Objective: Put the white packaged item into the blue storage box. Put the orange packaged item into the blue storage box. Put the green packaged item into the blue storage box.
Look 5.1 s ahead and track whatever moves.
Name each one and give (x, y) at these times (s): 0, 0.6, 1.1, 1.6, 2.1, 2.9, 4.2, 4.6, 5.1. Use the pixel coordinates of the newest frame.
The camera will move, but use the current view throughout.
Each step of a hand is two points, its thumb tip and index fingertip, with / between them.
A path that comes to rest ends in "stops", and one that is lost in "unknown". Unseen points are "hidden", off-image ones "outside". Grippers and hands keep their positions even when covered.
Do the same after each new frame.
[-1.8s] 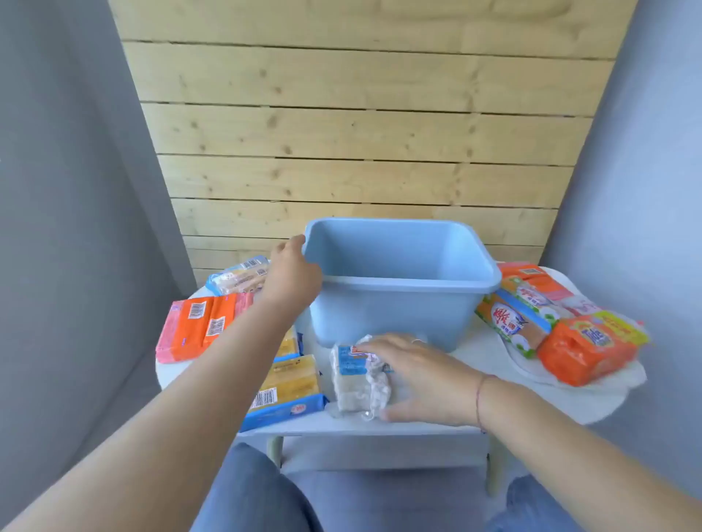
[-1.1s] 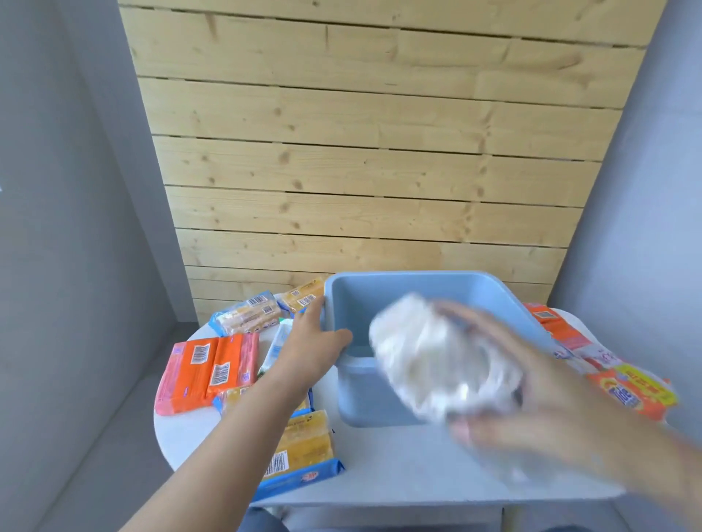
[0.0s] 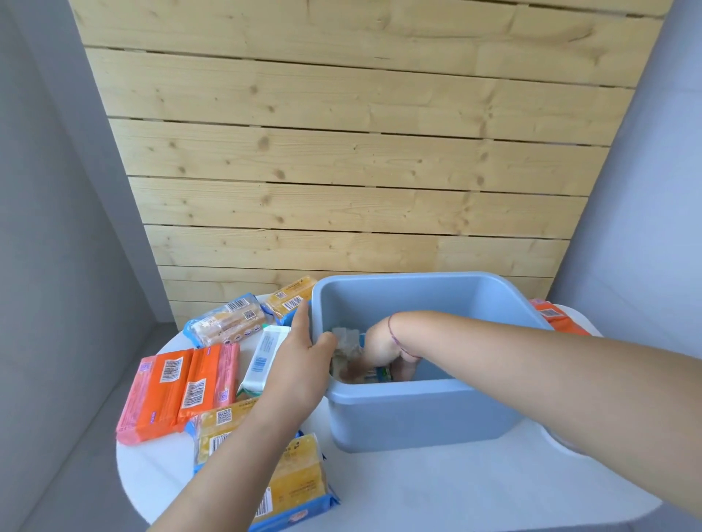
orange Tide soap multipack: (679, 477) (679, 477) (652, 425) (654, 419) (518, 279) (415, 353) (426, 353) stops
green and blue soap pack: (598, 401) (598, 401) (598, 401) (598, 401) (598, 401) hidden (608, 284) (471, 315) (468, 352)
left hand: (328, 330)/(309, 288) (325, 336)/(337, 310) (326, 332)/(320, 299) (327, 325)/(309, 304) (321, 320)/(315, 285) (322, 320)/(317, 280) (317, 325)/(318, 286) (320, 322)/(317, 283) (321, 320)/(316, 281)
right hand: (341, 378)/(356, 377) (380, 318)/(387, 312) (679, 438)/(605, 367) (684, 439)/(648, 396) (481, 290)/(482, 281) (420, 364)/(440, 377) (595, 280)/(633, 244) (451, 307)/(455, 255) (452, 345)/(466, 339)

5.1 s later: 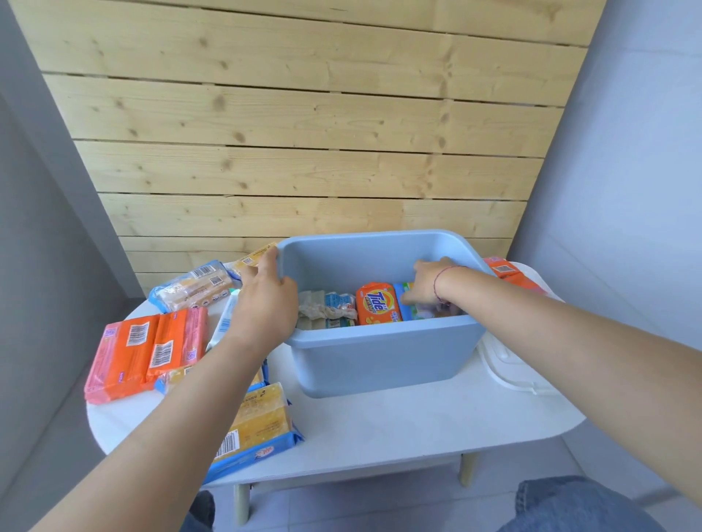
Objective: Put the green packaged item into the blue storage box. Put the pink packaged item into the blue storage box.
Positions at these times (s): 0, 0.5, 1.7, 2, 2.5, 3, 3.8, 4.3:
white and pink soap pack: (566, 320) (566, 320) (582, 242) (379, 261) (305, 295) (313, 288) (316, 292) (314, 308)
pink and orange soap pack: (524, 284) (524, 284) (524, 284) (524, 284) (524, 284) (524, 284) (529, 274) (337, 292)
left hand: (280, 277)/(275, 241) (283, 274)/(276, 243) (292, 271)/(281, 244) (298, 268)/(282, 242) (294, 258)/(318, 262) (298, 273)/(309, 298) (299, 276)/(314, 293) (307, 271)/(301, 292)
right hand: (407, 297)/(422, 292) (413, 270)/(407, 249) (545, 255)/(589, 197) (362, 292)/(346, 228) (302, 321)/(296, 288) (527, 237)/(503, 229) (510, 275)/(527, 253) (324, 283)/(335, 299)

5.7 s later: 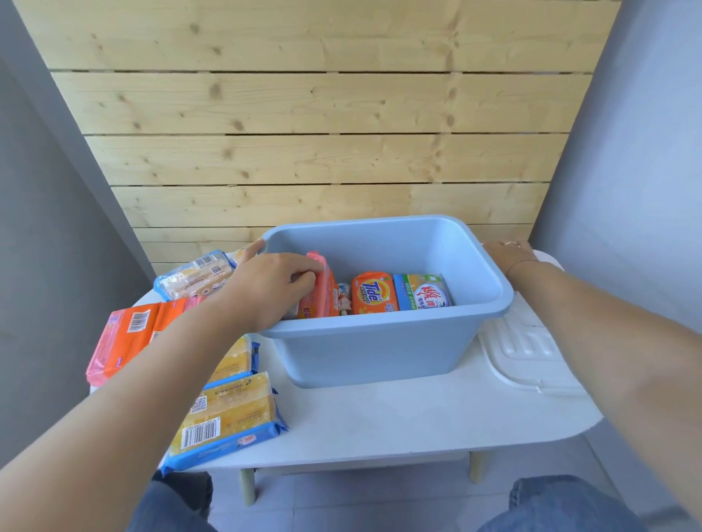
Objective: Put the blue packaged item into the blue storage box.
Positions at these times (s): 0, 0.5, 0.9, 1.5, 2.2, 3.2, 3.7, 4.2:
pink and orange soap pack: (318, 287) (320, 288) (314, 286) (309, 286) (305, 281) stops
orange soap pack: hidden (521, 147) (340, 282) (333, 280) stops
blue and yellow soap pack: (225, 420) (225, 420) (225, 420) (225, 420) (205, 427) (369, 270) (369, 274) (364, 276)
blue and yellow soap pack: (236, 360) (236, 360) (236, 360) (236, 360) (236, 360) (236, 360) (236, 360) (221, 351)
left hand: (308, 262)/(328, 266) (307, 266)/(329, 265) (301, 267)/(326, 264) (295, 254)/(311, 244) (281, 286)/(301, 269) (291, 279)/(287, 247) (234, 338)/(225, 280) (242, 341)/(217, 327)
right hand: (482, 274)/(476, 258) (500, 142)/(530, 114) (332, 274)/(347, 288) (317, 272)/(348, 289) (209, 460)/(209, 392) (355, 263)/(367, 274) (354, 260)/(380, 264) (346, 245)/(372, 243)

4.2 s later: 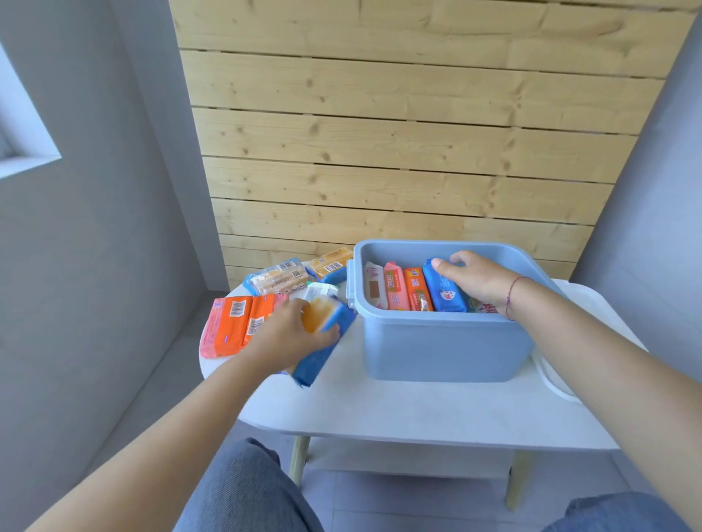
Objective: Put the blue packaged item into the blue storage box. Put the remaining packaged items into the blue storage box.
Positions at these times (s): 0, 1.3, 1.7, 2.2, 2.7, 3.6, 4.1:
blue and yellow soap pack: (320, 335) (475, 282) (479, 282) stops
white and green soap pack: (320, 292) (320, 292) (321, 293) (321, 295) (291, 243) (507, 285) (520, 298)
left hand: (339, 328)/(313, 317) (456, 307)/(448, 294) (374, 252)/(377, 238) (332, 315)/(312, 298) (294, 253)/(279, 249) (475, 279)/(458, 281) (439, 267)/(439, 273)
right hand: (430, 258)/(445, 261) (466, 289)/(458, 287) (465, 274)/(472, 280) (470, 260)/(472, 263) (469, 236)/(469, 227) (486, 277)/(491, 290) (461, 271)/(456, 264)

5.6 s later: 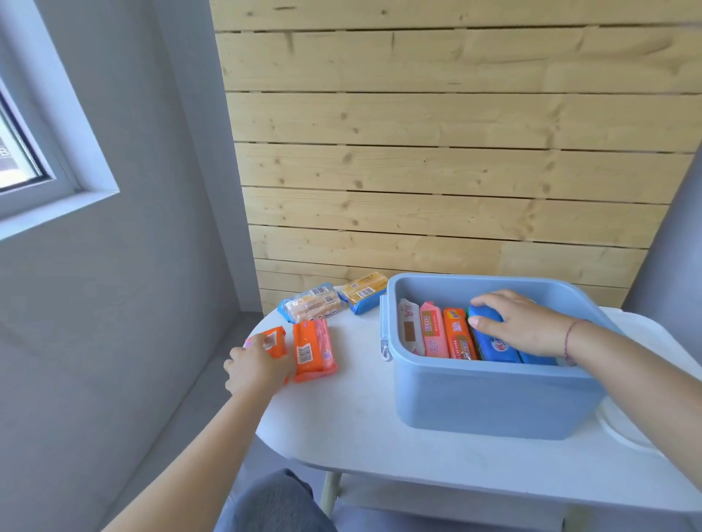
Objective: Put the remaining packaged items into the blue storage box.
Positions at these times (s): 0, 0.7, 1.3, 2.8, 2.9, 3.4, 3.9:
pink and orange soap pack: (267, 347) (609, 279) (591, 341) (590, 308) stops
pink and orange soap pack: (313, 349) (313, 349) (313, 349) (521, 275) (534, 272) (445, 285) (444, 299)
left hand: (286, 351)/(264, 338) (586, 301)/(573, 278) (567, 346)/(546, 364) (468, 250)/(480, 269) (465, 294)/(461, 312) (461, 334)/(449, 337) (435, 311)/(433, 296)
right hand: (468, 317)/(467, 302) (572, 267)/(583, 220) (558, 313)/(566, 317) (518, 298)/(530, 284) (531, 293)/(544, 280) (455, 291)/(455, 262) (467, 302)/(438, 295)

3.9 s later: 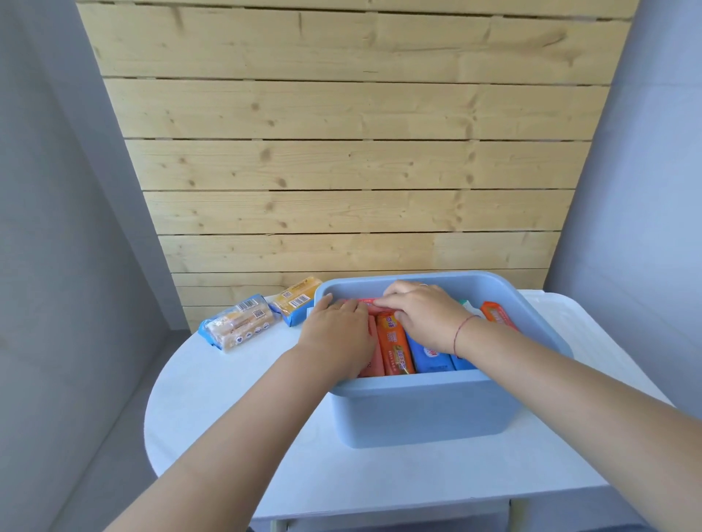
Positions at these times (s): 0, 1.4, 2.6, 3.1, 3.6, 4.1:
pink and orange soap pack: (375, 306) (356, 307) stops
beige soap pack with light blue ends: (239, 322) (271, 256) (448, 295) (455, 296) (462, 297) (469, 298)
left hand: (367, 319)/(366, 302) (279, 277)/(262, 244) (406, 313)/(413, 287) (407, 316)/(433, 294) (299, 244)/(321, 236) (303, 318)/(279, 292)
right hand: (400, 304)/(371, 300) (366, 290)/(348, 255) (474, 291)/(469, 285) (444, 315)/(425, 296) (413, 289)/(397, 276) (374, 312)/(358, 302)

